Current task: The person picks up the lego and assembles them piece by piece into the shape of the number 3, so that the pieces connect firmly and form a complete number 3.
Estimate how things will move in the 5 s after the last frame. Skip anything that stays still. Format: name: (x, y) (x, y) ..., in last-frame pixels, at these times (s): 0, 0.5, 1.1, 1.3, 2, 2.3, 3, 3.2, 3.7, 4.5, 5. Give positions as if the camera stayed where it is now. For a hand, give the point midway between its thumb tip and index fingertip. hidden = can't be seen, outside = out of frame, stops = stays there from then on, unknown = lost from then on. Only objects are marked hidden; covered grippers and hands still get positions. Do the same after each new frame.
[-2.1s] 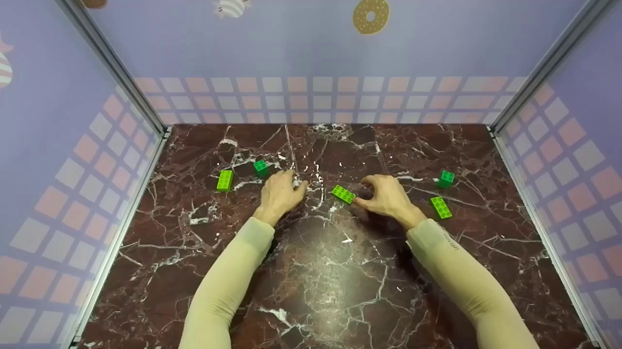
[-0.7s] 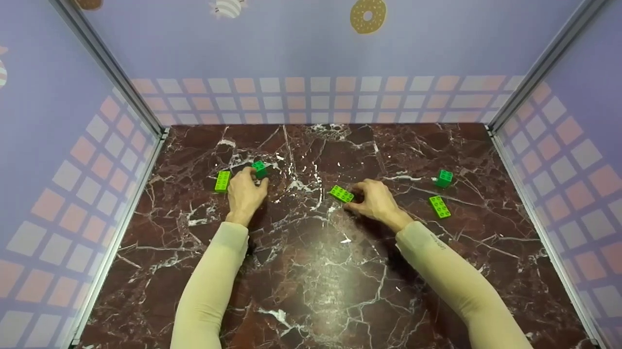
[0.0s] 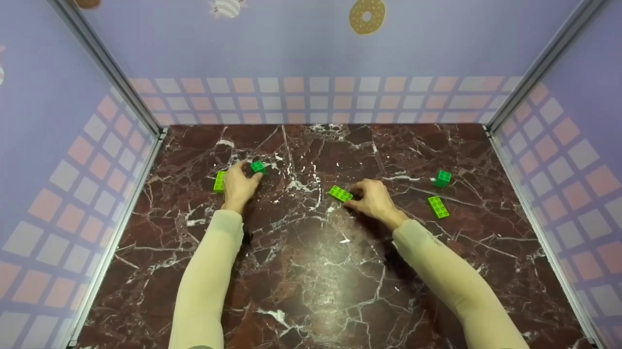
dark green 2x2 lego brick: (258, 168) (257, 168) (258, 168) (257, 168) (258, 167) (259, 168) (263, 166) (267, 165) (279, 166) (306, 169) (314, 169)
left hand: (251, 162) (252, 163) (253, 163) (253, 164) (253, 164) (254, 165) (258, 161) (262, 160) (274, 161) (301, 165) (310, 165)

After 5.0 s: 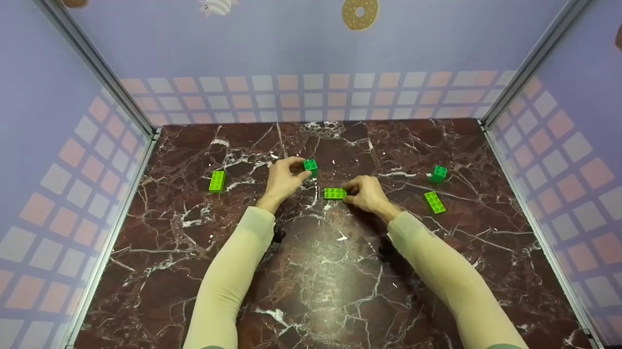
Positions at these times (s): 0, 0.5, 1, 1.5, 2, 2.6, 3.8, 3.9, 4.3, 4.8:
dark green 2x2 lego brick: (310, 167) (322, 171) (331, 174) (338, 181) (340, 183) (341, 184) (342, 187) stops
left hand: (305, 163) (316, 167) (327, 171) (332, 176) (334, 178) (336, 180) stops

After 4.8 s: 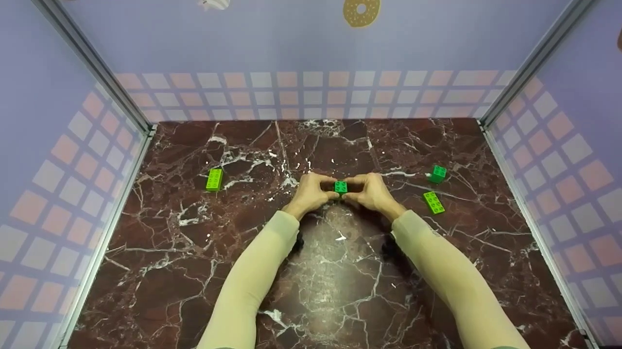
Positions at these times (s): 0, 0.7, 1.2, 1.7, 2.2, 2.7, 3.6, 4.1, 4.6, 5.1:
left hand: (335, 183) (335, 184) (335, 186) (335, 185) (335, 184) (332, 180) (307, 171) (296, 169) (286, 171) (275, 174)

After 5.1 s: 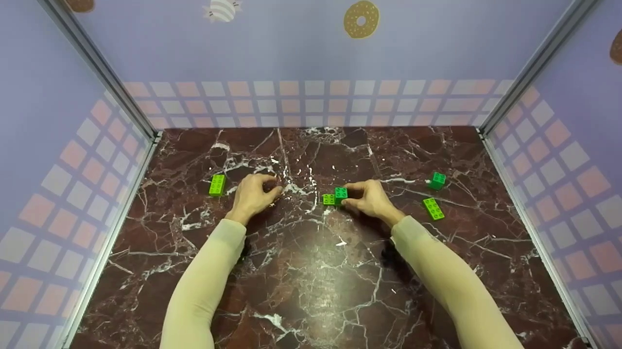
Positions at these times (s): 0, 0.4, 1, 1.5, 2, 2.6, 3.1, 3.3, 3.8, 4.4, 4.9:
lime green 2x4 lego brick: (217, 185) (217, 185) (217, 185) (217, 184) (217, 182) (217, 183) (219, 183) (220, 182) (228, 178) (240, 176) (253, 172)
left hand: (276, 180) (266, 180) (245, 175) (233, 173) (214, 177) (212, 182) (215, 181) (216, 179) (223, 173) (234, 171) (248, 168)

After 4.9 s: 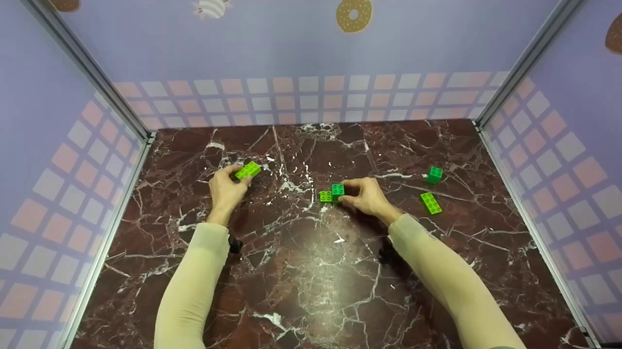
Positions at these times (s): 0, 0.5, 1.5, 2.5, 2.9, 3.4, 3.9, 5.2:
lime green 2x4 lego brick: (248, 172) (260, 174) (298, 180) (329, 184) stops
left hand: (243, 167) (256, 170) (292, 177) (324, 179) stops

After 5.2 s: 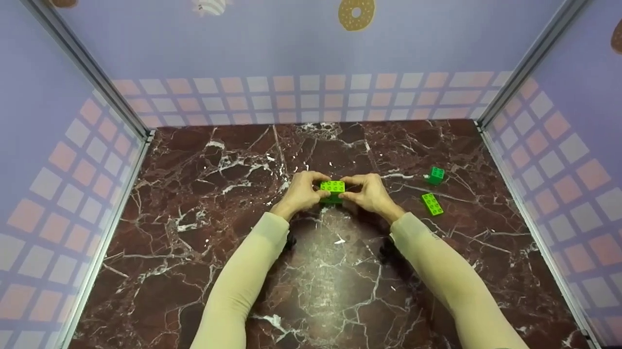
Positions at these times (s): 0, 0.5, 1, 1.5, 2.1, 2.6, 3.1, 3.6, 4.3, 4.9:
right hand: (336, 184) (336, 185) (337, 184) (337, 183) (341, 184) (357, 182) (380, 175) (405, 171) (433, 170) (434, 170)

